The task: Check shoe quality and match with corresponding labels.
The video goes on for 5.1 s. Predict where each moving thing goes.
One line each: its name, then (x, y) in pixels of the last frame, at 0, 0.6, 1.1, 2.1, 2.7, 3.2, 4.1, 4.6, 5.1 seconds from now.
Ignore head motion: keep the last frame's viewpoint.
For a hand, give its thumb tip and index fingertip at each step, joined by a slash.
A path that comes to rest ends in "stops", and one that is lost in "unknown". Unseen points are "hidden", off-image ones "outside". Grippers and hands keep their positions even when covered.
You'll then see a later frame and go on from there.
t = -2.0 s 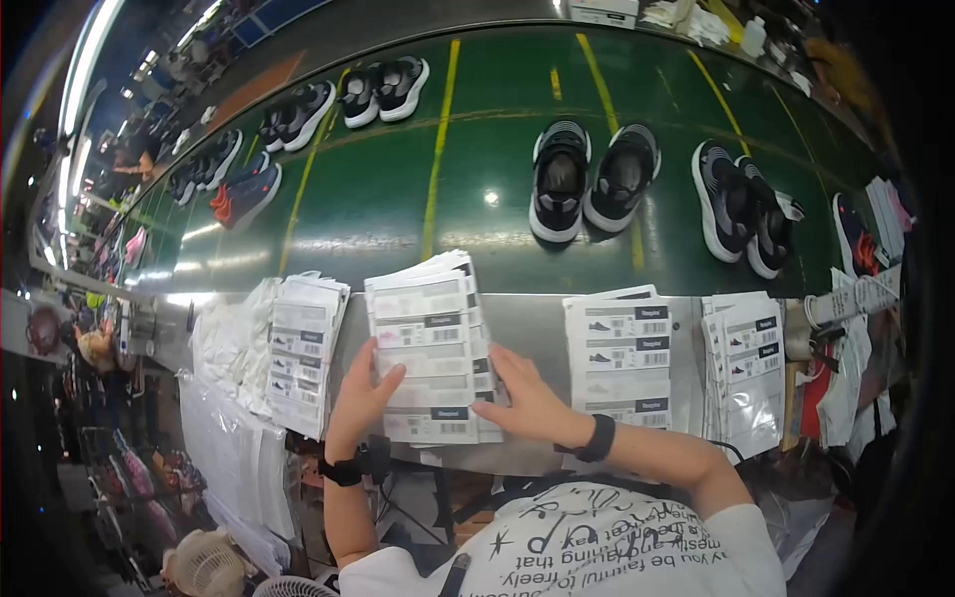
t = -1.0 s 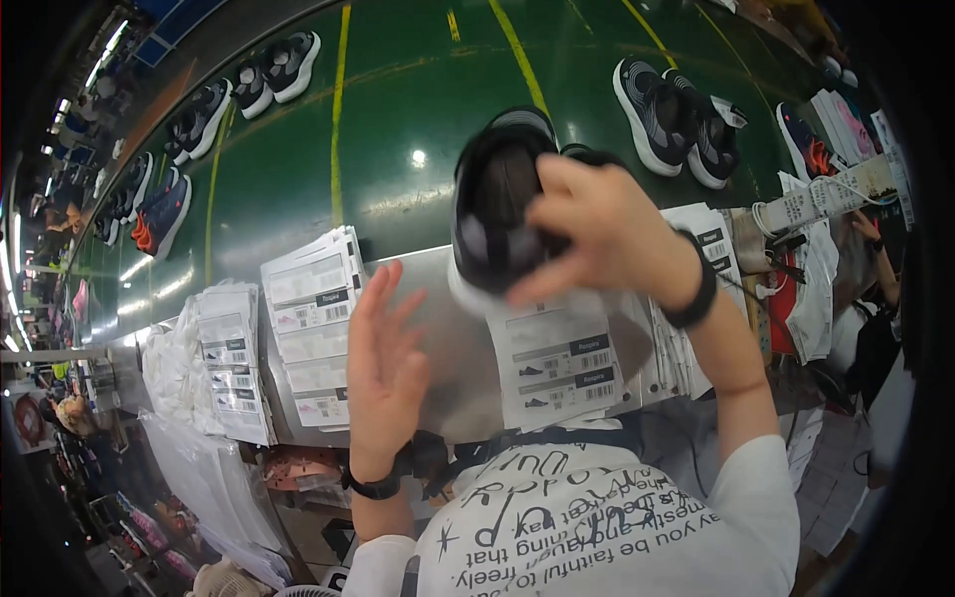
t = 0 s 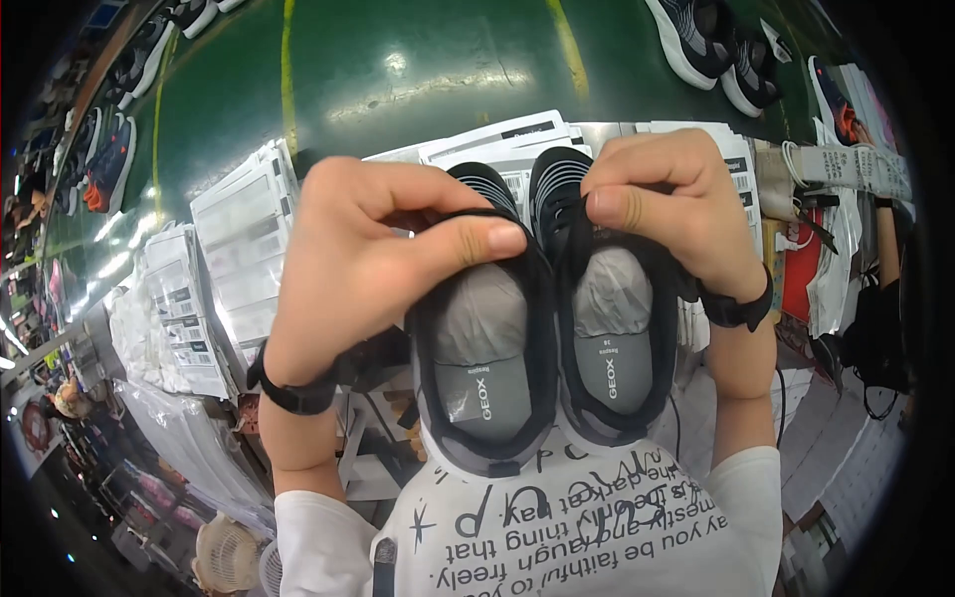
black striped sneaker, left foot: (480, 321) (339, 139) (430, 116) (499, 36) stops
black striped sneaker, right foot: (604, 298) (722, 195) (614, 97) (568, 27) stops
white barcode label: (533, 219) (533, 219) (521, 223) (497, 230) (608, 47) outside outside stops
white label backing sheet: (529, 273) (529, 273) (519, 273) (504, 273) (499, 281) stops
left hand: (509, 238)/(491, 227) (199, 367)/(153, 216) (324, 163)/(419, 117) (465, 277)/(446, 187) (467, 267)/(442, 185) (410, 187)/(441, 175) (699, 416)/(703, 399) (709, 467)/(721, 444) outside
right hand: (585, 208)/(584, 212) (803, 369)/(822, 255) (737, 159)/(645, 106) (559, 224)/(561, 225) (641, 74)/(681, 74) (593, 12)/outside (354, 184)/(347, 177) (371, 192)/(365, 181) (348, 165)/(351, 162)

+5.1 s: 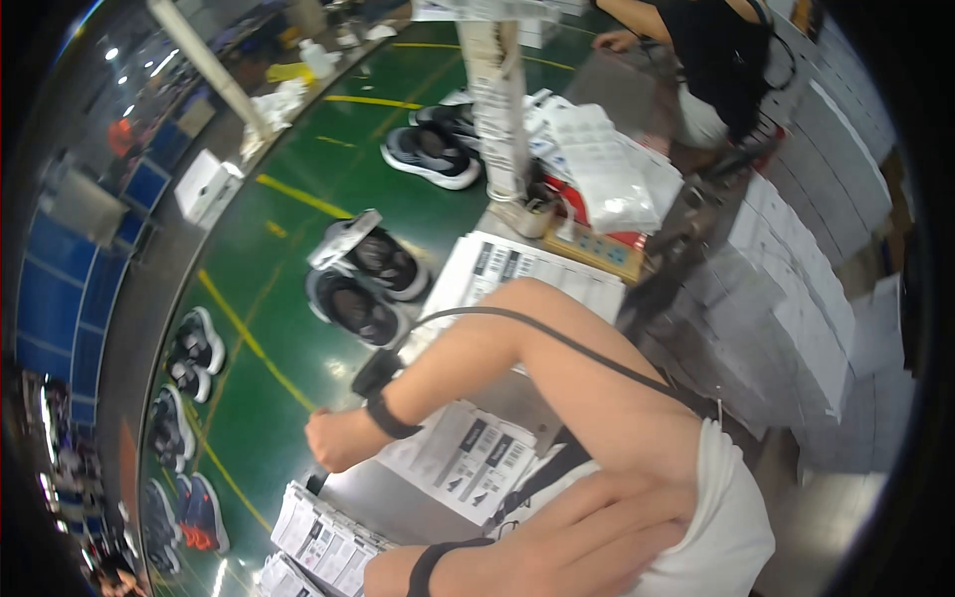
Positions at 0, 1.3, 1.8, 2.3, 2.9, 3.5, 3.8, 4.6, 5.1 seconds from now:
left hand: (647, 568)/(676, 540) (574, 496)/(548, 501) (384, 361)/(380, 367) (308, 408)/(307, 415) (300, 406)/(300, 410) (320, 396)/(320, 405) (322, 376)/(319, 385) (326, 377)/(324, 388) (302, 374)/(306, 390)
right hand: (343, 445)/(343, 443) (325, 355)/(326, 360) outside outside outside outside outside outside outside

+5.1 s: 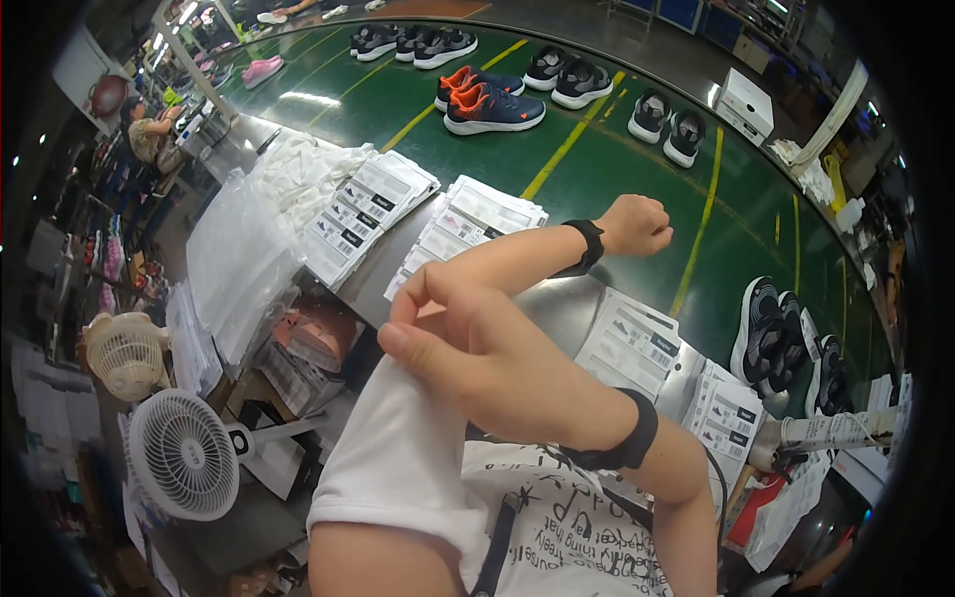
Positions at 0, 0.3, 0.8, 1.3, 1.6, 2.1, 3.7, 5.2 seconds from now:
black striped sneaker, left foot: (649, 118) (649, 118) (649, 118) (649, 118) (669, 134) (683, 283) (652, 342) (640, 270)
black striped sneaker, right foot: (683, 137) (683, 137) (683, 137) (683, 137) (693, 166) (704, 336) (702, 381) (718, 315)
left hand: (668, 232)/(651, 234) (671, 235)/(653, 235) (628, 200)/(652, 171) (677, 170)/(672, 137) (668, 197)/(660, 171) (614, 407)/(635, 370) (669, 303)/(674, 289) (595, 216)/(634, 228)
right hand: (383, 333)/(395, 336) (467, 370)/(473, 344) (593, 414)/(620, 384) (606, 397)/(616, 385) (599, 400)/(619, 383) (662, 403)/(699, 377) (720, 317)/(718, 319) (740, 358)/(715, 325)

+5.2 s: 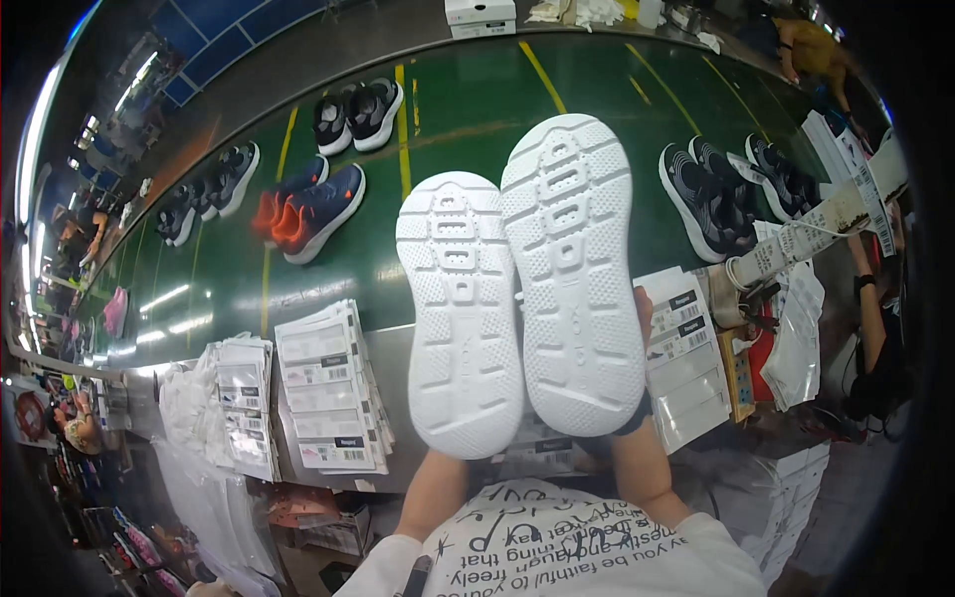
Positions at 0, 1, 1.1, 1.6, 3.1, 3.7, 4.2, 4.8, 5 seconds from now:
black striped sneaker, left foot: (460, 313) (483, 225) (483, 225) (483, 225) (548, 191) (575, 196) stops
black striped sneaker, right foot: (575, 276) (612, 173) stops
black striped sneaker, left foot: (333, 121) (333, 121) (333, 121) (333, 121) (333, 121) (333, 121) (333, 121) (390, 187) (456, 356)
black striped sneaker, right foot: (375, 113) (375, 113) (375, 113) (375, 113) (375, 113) (375, 113) (375, 113) (423, 234) (525, 368)
navy and orange sneaker, left foot: (286, 199) (286, 199) (286, 199) (286, 199) (286, 199) (276, 190) (271, 228) stops
white barcode label: hidden (519, 327) (515, 326) (504, 321) (627, 147) stops
white label backing sheet: (522, 378) (522, 378) (522, 378) (522, 378) (522, 378) (608, 366) (523, 402) stops
left hand: (382, 307)/(430, 272) (479, 365)/(478, 308) (480, 388)/(477, 326) (480, 390)/(471, 321) (558, 249)/(557, 208) (311, 246)/(270, 209) (405, 133)/(398, 94) (402, 265)/(397, 258) (510, 495)/(493, 464)
right hand: (633, 288)/(583, 279) (561, 316)/(571, 309) (552, 316)/(561, 312) (541, 316)/(544, 314) (629, 195)/(673, 176) (612, 298)/(615, 278) (493, 438)/(476, 389) (555, 419)/(572, 321) (532, 462)/(558, 365)

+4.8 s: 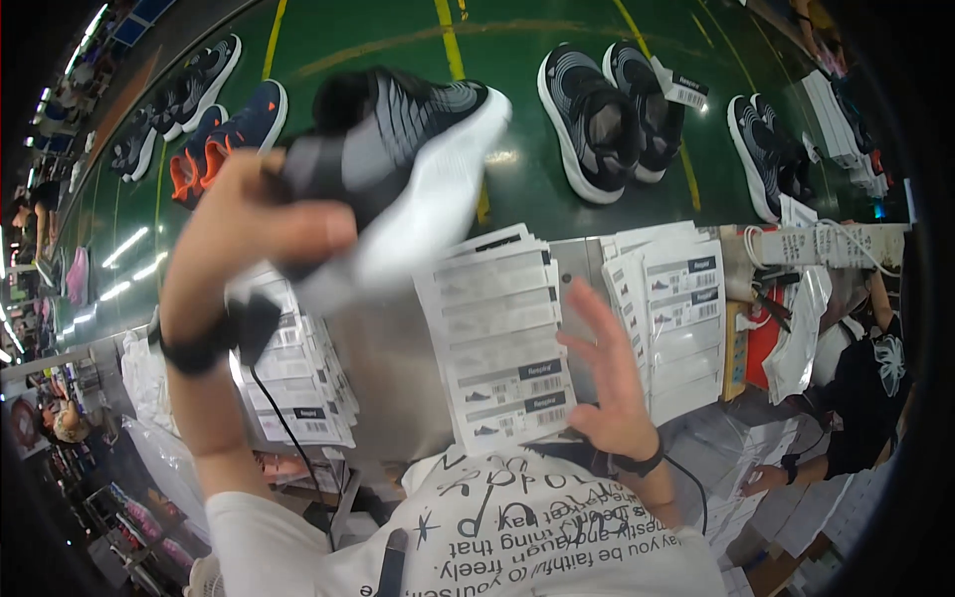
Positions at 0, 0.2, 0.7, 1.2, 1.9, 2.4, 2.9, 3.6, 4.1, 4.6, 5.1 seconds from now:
black striped sneaker, left foot: (346, 112) (443, 356) (451, 406) (454, 436) (443, 395) (397, 329) (461, 152) (479, 143) (479, 143) (479, 143) (515, 125)
black striped sneaker, right foot: (395, 179) (531, 369) (537, 389) (560, 414) (542, 362) (611, 308) (550, 145) (568, 146) (568, 146) (568, 146) (586, 111)
white barcode label: (512, 385) (512, 385) (512, 385) (512, 385) (512, 385) (512, 385) (512, 385) (513, 402) (683, 352) (626, 150) (639, 92)
left hand: (365, 232)/(358, 207) (498, 485)/(480, 453) (462, 420)/(472, 403) (464, 360)/(454, 344) (417, 433)/(392, 367) (428, 392)/(390, 336) (450, 234)/(435, 195) (480, 426)/(472, 354) (477, 439)/(468, 358) (469, 442)/(445, 367) (325, 265)/(270, 184)
right hand: (559, 422)/(583, 294) (523, 450)/(559, 341) (559, 398)/(556, 382) (529, 338)/(530, 325) (581, 402)/(595, 347) (636, 379)/(633, 335) (586, 199)/(596, 171) (559, 382)/(565, 365) (660, 289)/(671, 270) (598, 149)/(665, 130) (540, 174)/(560, 142)

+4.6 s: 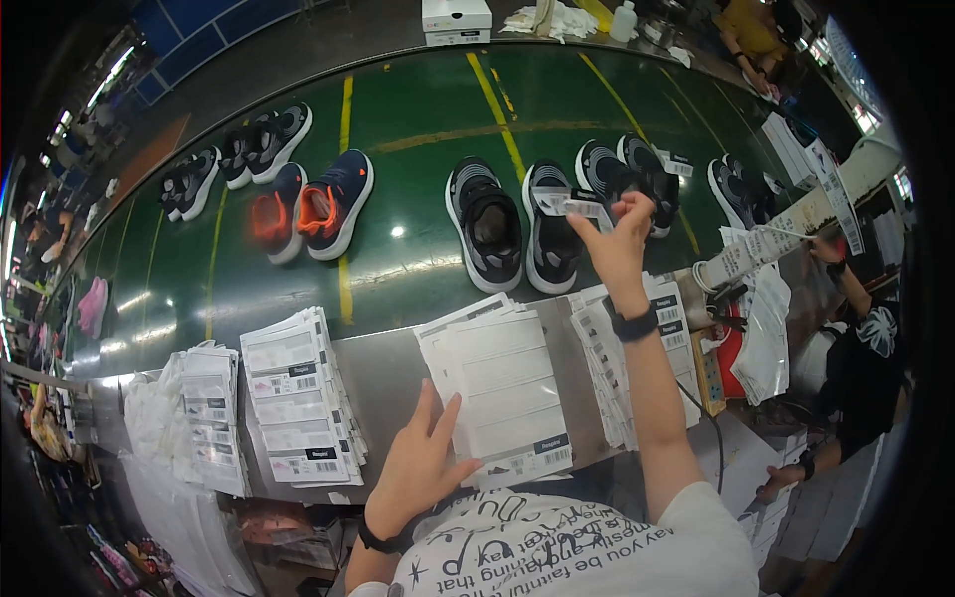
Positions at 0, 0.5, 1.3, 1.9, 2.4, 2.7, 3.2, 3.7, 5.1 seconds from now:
black striped sneaker, left foot: (485, 224) (506, 211) (515, 194) stops
black striped sneaker, right foot: (551, 227) (558, 197) (574, 190) stops
navy and orange sneaker, left foot: (278, 213) (278, 213) (297, 217) (426, 396) (434, 408) (436, 421) (440, 409) (434, 399) (461, 223)
navy and orange sneaker, right foot: (336, 204) (336, 204) (344, 201) (496, 386) (498, 389) (511, 416) (508, 406) (504, 379) (531, 224)
white barcode label: (575, 207) (568, 166) stops
white label backing sheet: (504, 400) (504, 400) (582, 393) hidden hidden hidden hidden hidden (496, 403)
left hand: (480, 467)/(457, 399) (358, 317)/(321, 245) (340, 245)/(321, 224) (487, 488)/(470, 460) (442, 433)/(436, 409) (450, 403)/(441, 384) (450, 405)/(441, 389) (426, 437)/(416, 370) (589, 361)/(609, 322)
right hand: (568, 223)/(615, 199) (526, 248)/(540, 223) (619, 377)/(576, 366) (521, 442)/(541, 367) (498, 420)/(502, 393) (496, 377)/(503, 370) (498, 381)/(501, 373) (539, 405)/(533, 347) (656, 383)/(677, 364)

